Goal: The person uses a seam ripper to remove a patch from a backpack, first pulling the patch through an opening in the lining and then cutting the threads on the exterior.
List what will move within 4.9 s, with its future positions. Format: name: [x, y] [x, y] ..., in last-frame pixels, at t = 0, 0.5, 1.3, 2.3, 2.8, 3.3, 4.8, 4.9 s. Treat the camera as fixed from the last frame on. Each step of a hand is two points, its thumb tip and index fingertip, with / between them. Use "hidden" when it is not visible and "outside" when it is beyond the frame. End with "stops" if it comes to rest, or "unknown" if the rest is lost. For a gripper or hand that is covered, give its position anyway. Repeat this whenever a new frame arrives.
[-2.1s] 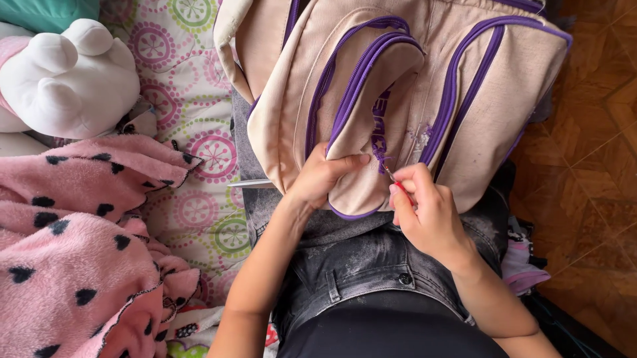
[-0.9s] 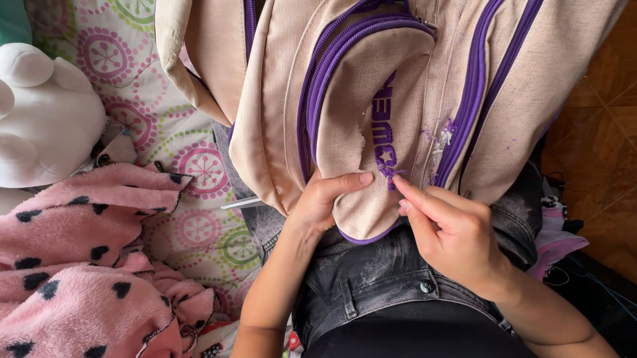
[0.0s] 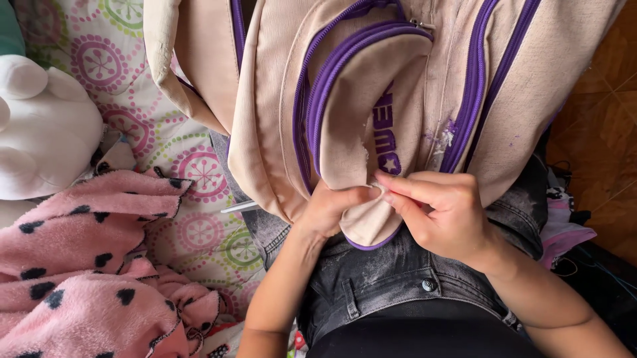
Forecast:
red seam ripper: [416, 202] [415, 197] [413, 193] [415, 188] [416, 185] [504, 171] [425, 189] [426, 189]
left hand: [372, 195]/[376, 168] [364, 185]/[369, 155] [363, 187]/[371, 159] [367, 185]/[372, 157] [373, 189]/[372, 152] [366, 179]/[370, 150] [378, 167]/[373, 139] [377, 167]/[372, 137]
right hand: [391, 192]/[383, 175] [410, 199]/[405, 181] [410, 193]/[399, 179] [403, 210]/[401, 205] [398, 173]/[401, 170] [464, 168]/[460, 172] [425, 188]/[429, 182] [426, 189]/[429, 181]

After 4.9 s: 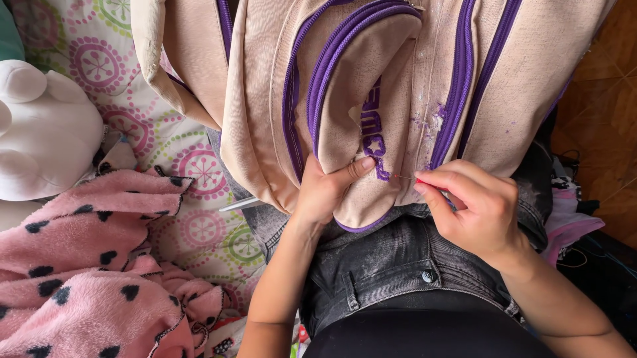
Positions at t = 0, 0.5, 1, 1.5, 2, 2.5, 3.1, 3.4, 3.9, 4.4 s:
red seam ripper: [420, 182] [416, 184] [431, 185] [408, 189] [405, 187] [394, 184] [428, 149] [449, 137] [466, 143] [459, 161]
right hand: [420, 182]/[423, 173] [416, 182]/[419, 176] [425, 191]/[418, 187] [410, 186]/[410, 180] [407, 186]/[406, 177] [388, 184]/[397, 178] [438, 152]/[431, 146] [452, 134]/[442, 120] [472, 138]/[454, 128] [446, 161]/[457, 119]

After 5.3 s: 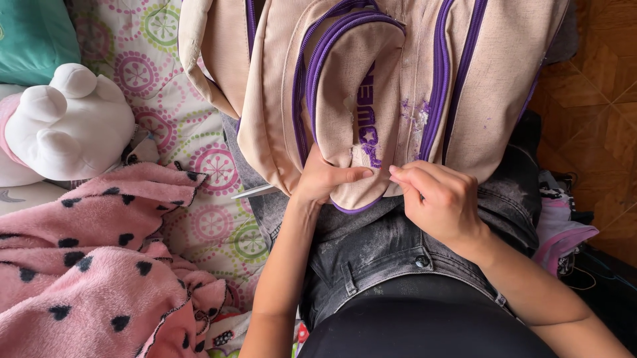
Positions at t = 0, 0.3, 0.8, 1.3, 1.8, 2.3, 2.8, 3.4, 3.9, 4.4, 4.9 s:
red seam ripper: [394, 176] [387, 171] [401, 169] [390, 173] [444, 127] [400, 174] [442, 154] [409, 181] [408, 180] [436, 142] [409, 176]
right hand: [400, 173]/[398, 174] [391, 168]/[390, 166] [385, 170]/[391, 158] [380, 159]/[383, 159] [422, 122]/[421, 110] [387, 161]/[385, 161] [413, 148]/[412, 152] [377, 167]/[389, 164] [389, 164]/[393, 167] [416, 127]/[416, 124] [380, 163]/[386, 164]

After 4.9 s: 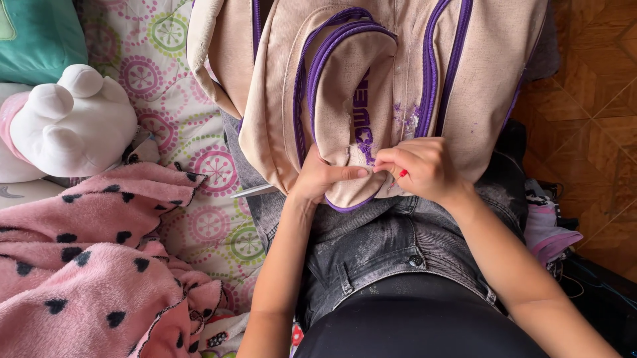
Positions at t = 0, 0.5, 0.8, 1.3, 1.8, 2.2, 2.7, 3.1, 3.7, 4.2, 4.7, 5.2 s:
red seam ripper: [403, 173] [407, 178] [436, 179] [403, 178] [420, 177] [408, 175] [393, 177] [450, 157] [409, 172] [403, 179] [437, 143] [408, 162]
right hand: [376, 161]/[382, 162] [385, 163]/[387, 166] [407, 173]/[410, 177] [380, 161]/[386, 160] [393, 167]/[396, 170] [377, 166]/[382, 160] [382, 159]/[381, 159] [422, 140]/[423, 143] [390, 161]/[380, 160] [388, 158]/[389, 163] [417, 128]/[414, 127] [409, 161]/[415, 153]

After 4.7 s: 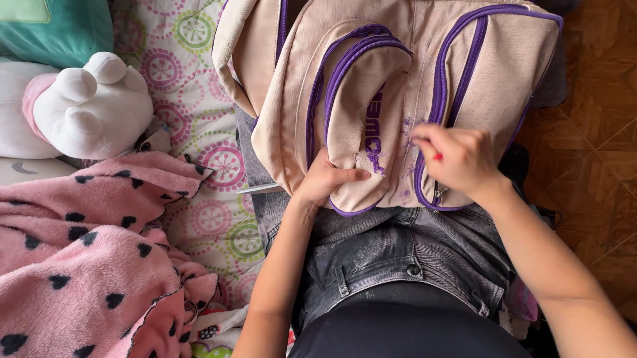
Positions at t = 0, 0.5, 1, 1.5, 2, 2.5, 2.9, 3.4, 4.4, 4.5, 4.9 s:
red seam ripper: [437, 157] [408, 172] [402, 177] [400, 176] [395, 176] [398, 180] [392, 178] [417, 161] [415, 191] [420, 185] [401, 180]
right hand: [420, 142]/[416, 140] [409, 172]/[415, 164] [398, 178]/[410, 173] [397, 179]/[408, 174] [389, 178]/[401, 172] [404, 172]/[394, 177] [397, 183]/[391, 179] [397, 162]/[405, 149] [397, 187]/[400, 190] [403, 174]/[404, 174] [391, 170]/[389, 166]

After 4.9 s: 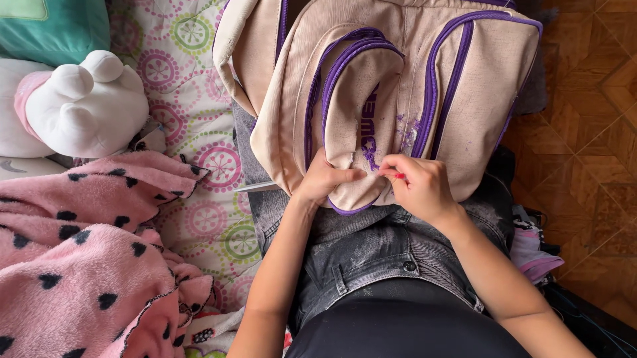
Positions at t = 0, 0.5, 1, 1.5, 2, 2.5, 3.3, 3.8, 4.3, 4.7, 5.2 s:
red seam ripper: [398, 176] [400, 191] [398, 168] [397, 174] [401, 183] [384, 176] [398, 170] [406, 171] [402, 166] stops
right hand: [388, 167]/[387, 162] [391, 186]/[396, 190] [397, 171]/[399, 165] [398, 172]/[401, 168] [387, 178]/[388, 165] [393, 167]/[387, 168] [397, 171]/[403, 170] [399, 169]/[407, 165] [399, 165]/[403, 164] stops

